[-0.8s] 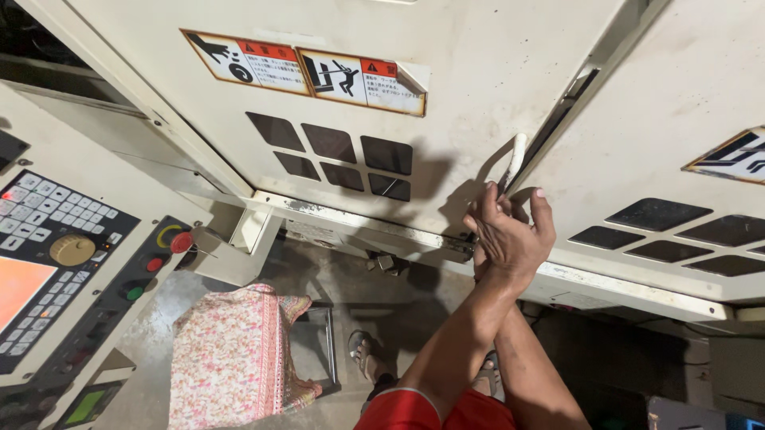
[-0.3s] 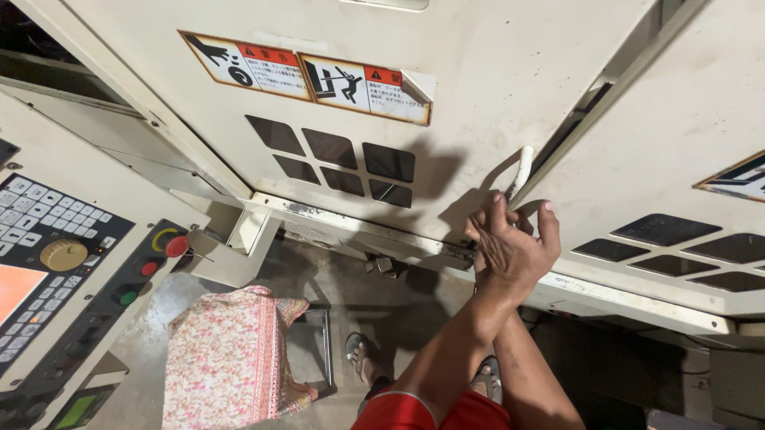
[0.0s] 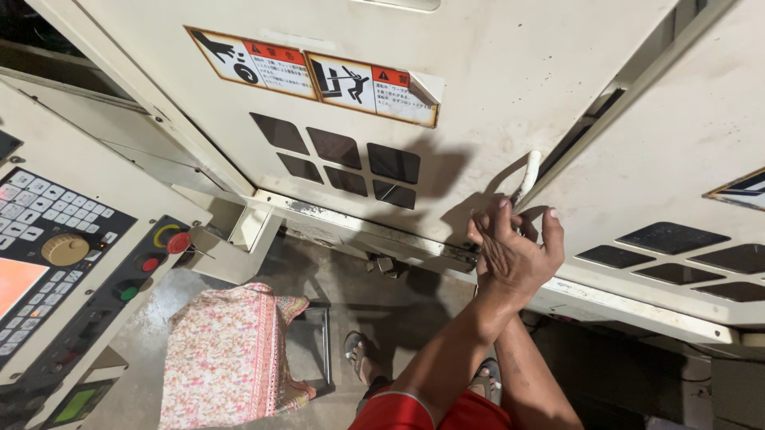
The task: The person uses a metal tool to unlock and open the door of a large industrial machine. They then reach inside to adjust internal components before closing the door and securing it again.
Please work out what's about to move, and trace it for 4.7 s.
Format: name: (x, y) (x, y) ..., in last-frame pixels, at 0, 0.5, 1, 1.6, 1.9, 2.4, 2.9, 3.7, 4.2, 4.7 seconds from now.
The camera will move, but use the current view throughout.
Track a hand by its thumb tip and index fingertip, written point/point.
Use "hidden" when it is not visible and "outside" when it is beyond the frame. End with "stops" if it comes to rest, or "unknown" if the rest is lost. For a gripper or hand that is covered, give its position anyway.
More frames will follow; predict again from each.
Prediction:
small cylindrical metal tool: hidden (509, 231) (503, 236) (510, 249) (507, 246) (503, 244) (509, 245) stops
left hand: (551, 213)/(506, 201) (538, 219)/(495, 195) (522, 234)/(505, 193) (520, 224)/(512, 199) stops
right hand: (501, 231)/(515, 220) (492, 234)/(509, 223) (491, 233)/(510, 222) (486, 235)/(510, 221) stops

